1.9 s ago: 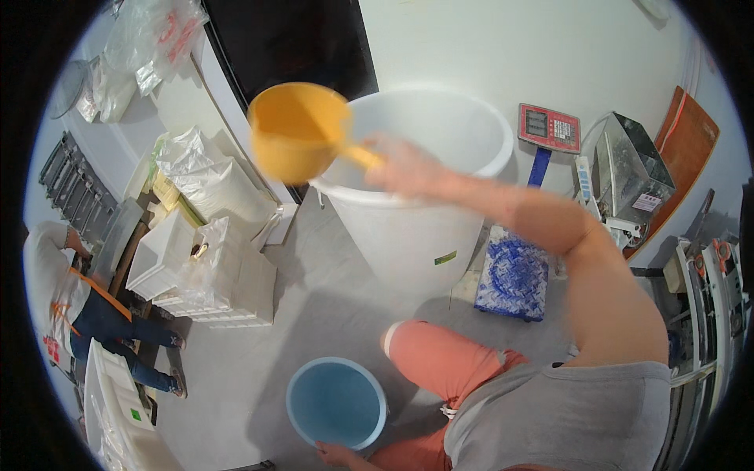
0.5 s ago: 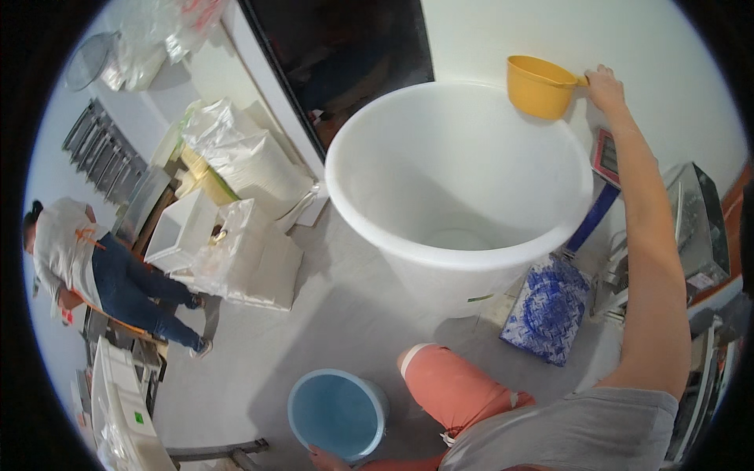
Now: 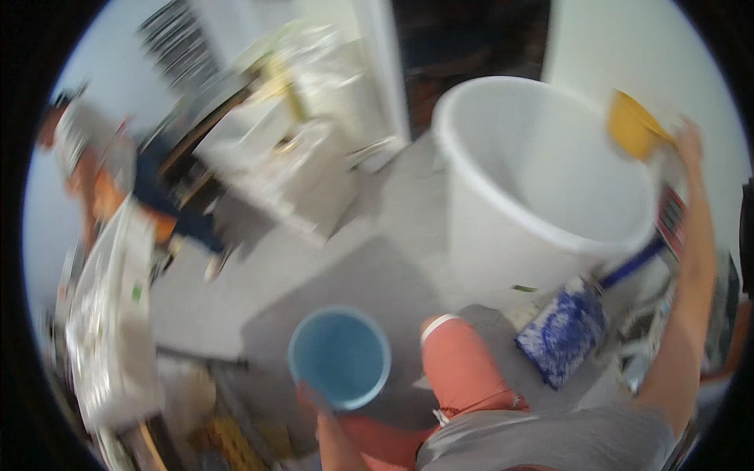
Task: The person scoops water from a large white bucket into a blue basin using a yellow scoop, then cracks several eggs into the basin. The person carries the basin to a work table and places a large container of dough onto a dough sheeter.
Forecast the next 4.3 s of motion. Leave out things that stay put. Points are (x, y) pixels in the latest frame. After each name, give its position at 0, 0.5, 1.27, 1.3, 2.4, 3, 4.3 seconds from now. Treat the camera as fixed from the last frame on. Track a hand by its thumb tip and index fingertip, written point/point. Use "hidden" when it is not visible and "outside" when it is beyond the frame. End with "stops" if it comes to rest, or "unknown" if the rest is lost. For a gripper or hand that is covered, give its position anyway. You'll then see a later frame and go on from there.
blue plastic basin: (339, 357) (350, 350) (355, 338) (355, 341) (356, 340) stops
left hand: (300, 378)/(304, 376) (313, 366)/(314, 370) (216, 446)/(208, 462) (213, 449)/(205, 465) (230, 461)/(221, 464) outside (207, 460)/(206, 465)
right hand: (682, 133)/(688, 124) (461, 250)/(444, 222) (379, 311)/(393, 287) (378, 313)/(393, 289) (379, 309)/(394, 289) (378, 311)/(393, 289) (382, 306)/(398, 288)

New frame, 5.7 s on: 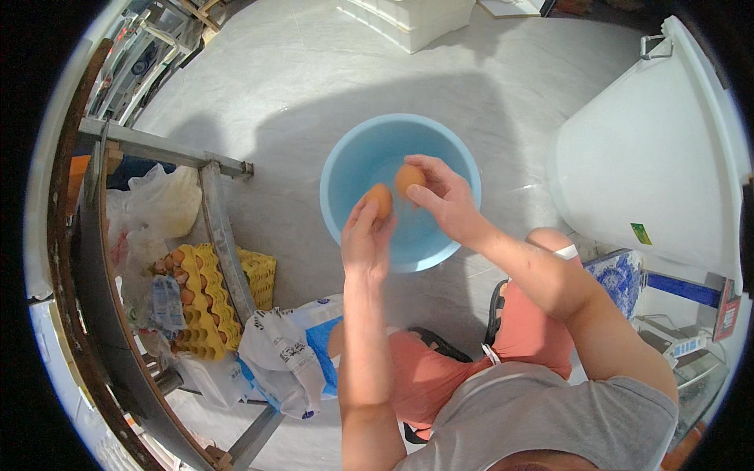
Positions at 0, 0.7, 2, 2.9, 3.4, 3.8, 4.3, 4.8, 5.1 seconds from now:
brown egg: (410, 180) (409, 184) (410, 195) (405, 195) (400, 192) (396, 192) (404, 187) (291, 208) (180, 280)
brown egg: (377, 201) (385, 194) (393, 214) (386, 213) (383, 214) (375, 215) (397, 213) (311, 234) (203, 286)
left hand: (370, 202)/(373, 191) (374, 193)/(380, 184) (409, 206)/(397, 183) (398, 206)/(393, 182) (395, 206)/(390, 180) (390, 206)/(382, 181) (407, 197)/(398, 176) (289, 220)/(284, 205) (184, 279)/(183, 274)
right hand: (412, 191)/(408, 164) (408, 198)/(406, 166) (419, 207)/(405, 182) (419, 199)/(402, 182) (415, 194)/(399, 179) (413, 193)/(400, 177) (415, 192)/(411, 177) (419, 178)/(411, 160) (412, 195)/(404, 175)

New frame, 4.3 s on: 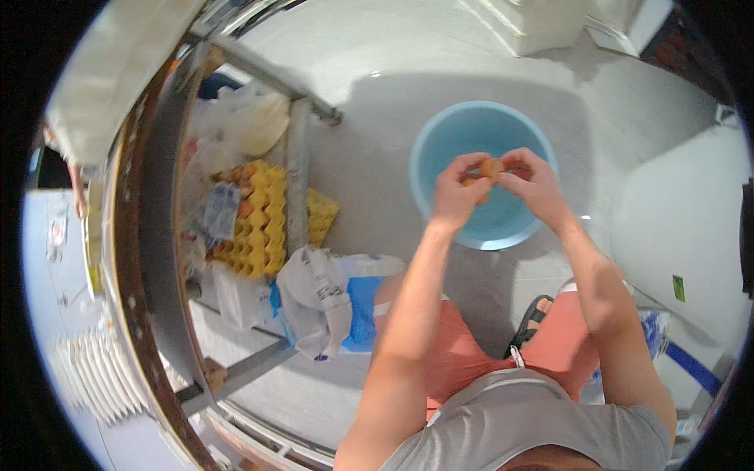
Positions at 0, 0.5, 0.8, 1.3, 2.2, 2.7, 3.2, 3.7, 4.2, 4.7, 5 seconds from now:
brown egg: (491, 168) (385, 155) (243, 196) (237, 202) (228, 212) stops
brown egg: (477, 191) (393, 186) (263, 209) hidden hidden hidden (375, 216) (434, 198) (444, 169) (450, 172) (456, 168)
brown egg: hidden hidden hidden hidden hidden hidden (377, 180) (481, 158) (493, 156) (472, 168) (492, 154)
left hand: (490, 179)/(486, 159) (377, 166)/(374, 153) (247, 196)/(247, 192) (230, 193)/(229, 200) (218, 263)/(205, 257) (205, 252)/(191, 255) (375, 188)/(367, 170) (433, 168)/(442, 164) (436, 164)/(443, 161) (440, 159)/(449, 157) (443, 159)/(451, 158)
right hand: (499, 176)/(498, 163) (506, 165)/(501, 148) (495, 178)/(491, 160) (486, 193)/(483, 172) (484, 208)/(480, 187) (459, 204)/(457, 183) (411, 209)/(383, 173) (491, 166)/(471, 141) (496, 177)/(493, 136) (475, 185)/(469, 151) (494, 156)/(482, 140)

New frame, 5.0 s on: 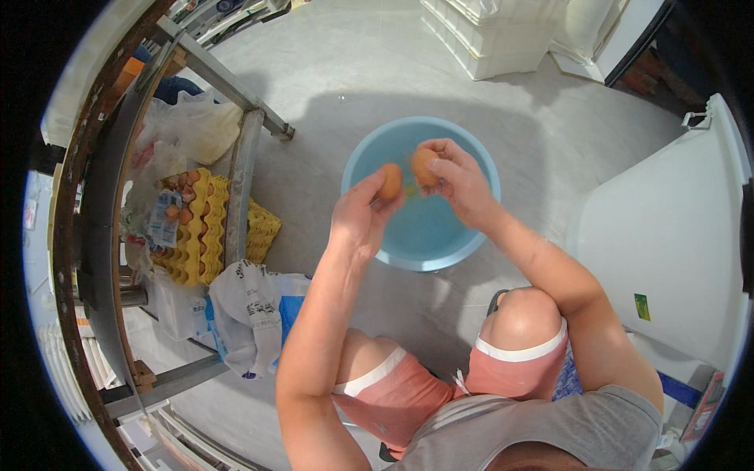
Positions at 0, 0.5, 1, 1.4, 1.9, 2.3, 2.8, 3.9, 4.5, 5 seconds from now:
brown egg: (389, 181) (400, 188) (402, 190) (407, 184) (405, 170) (407, 168) (403, 183) (169, 187) hidden hidden
brown egg: (425, 166) (431, 188) (427, 192) (432, 187) (426, 179) (433, 171) (436, 197) (446, 215) (436, 201) (438, 173)
left hand: (375, 171)/(386, 172) (401, 196)/(394, 176) (399, 201)/(392, 176) (400, 199)/(397, 172) (396, 186)/(397, 157) (388, 191)/(385, 159) (406, 199)/(403, 165) (169, 180)/(158, 185) (174, 239)/(168, 235) (147, 252)/(140, 254)
right hand: (426, 168)/(416, 152) (411, 197)/(410, 176) (412, 201)/(406, 178) (420, 195)/(411, 172) (420, 179)/(408, 159) (416, 179)/(409, 154) (414, 180)/(404, 174) (426, 195)/(423, 189) (427, 192)/(417, 186) (439, 171)/(428, 159)

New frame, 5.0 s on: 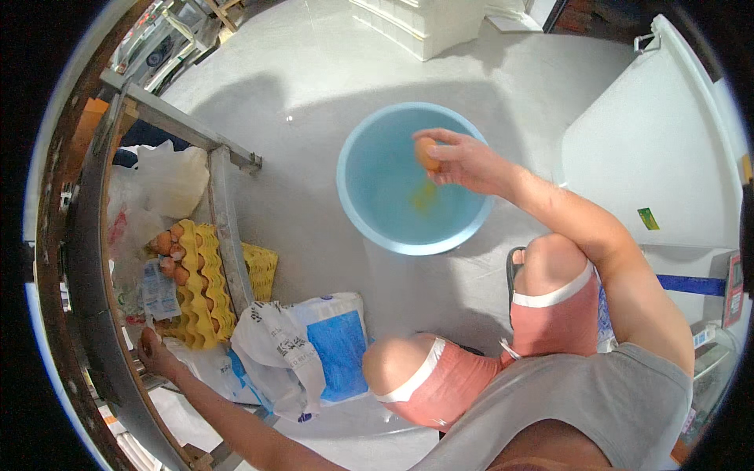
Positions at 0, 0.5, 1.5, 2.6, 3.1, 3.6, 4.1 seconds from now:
brown egg: (428, 153) (405, 164) (437, 171) (426, 170) (423, 162) (419, 165) (430, 161)
brown egg: (146, 345) (355, 191) (400, 171) (407, 168) stops
left hand: (150, 328)/(144, 332) (334, 194)/(344, 189) (379, 168)/(386, 165) (404, 183)/(390, 160) (397, 182)/(390, 157) (390, 183)/(386, 157) (395, 183)/(385, 165)
right hand: (430, 150)/(413, 143) (411, 174)/(395, 144) (420, 161)/(407, 159) (415, 181)/(403, 161) (417, 172)/(401, 154) (416, 171)/(398, 156) (421, 174)/(406, 160)

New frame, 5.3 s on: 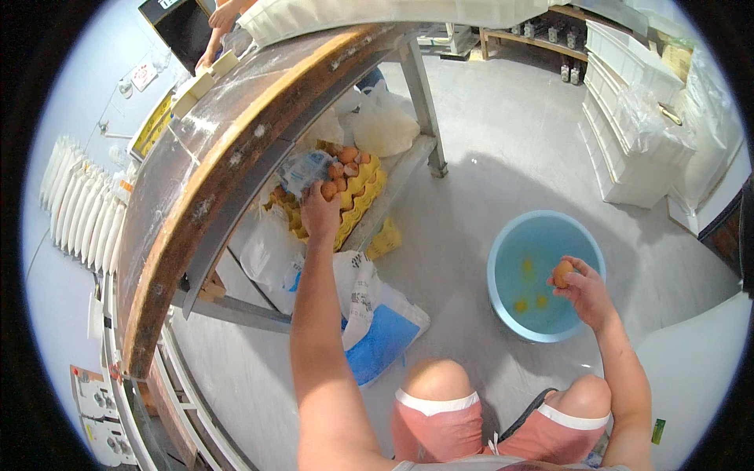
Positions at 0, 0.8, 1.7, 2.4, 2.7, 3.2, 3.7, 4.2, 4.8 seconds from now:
blue plastic basin: (547, 276) (547, 276) (499, 291) stops
brown egg: (564, 274) (372, 52) (360, 42) (506, 271) (498, 273) (500, 272) (495, 275) (505, 258) (509, 262)
left hand: (338, 192)/(324, 182) (483, 267)/(470, 263) (447, 288)/(443, 282) (498, 286)/(503, 258) (496, 282)/(498, 261) (500, 281)/(499, 260) (490, 282)/(492, 263) (482, 268)/(488, 248) (502, 277)/(505, 250)
right hand: (568, 271)/(561, 259) (356, 76)/(367, 20) (345, 67)/(355, 19) (513, 265)/(500, 266) (507, 277)/(497, 270) (506, 285)/(503, 262) (502, 286)/(497, 272) (521, 270)/(517, 249) (518, 274)/(512, 248)

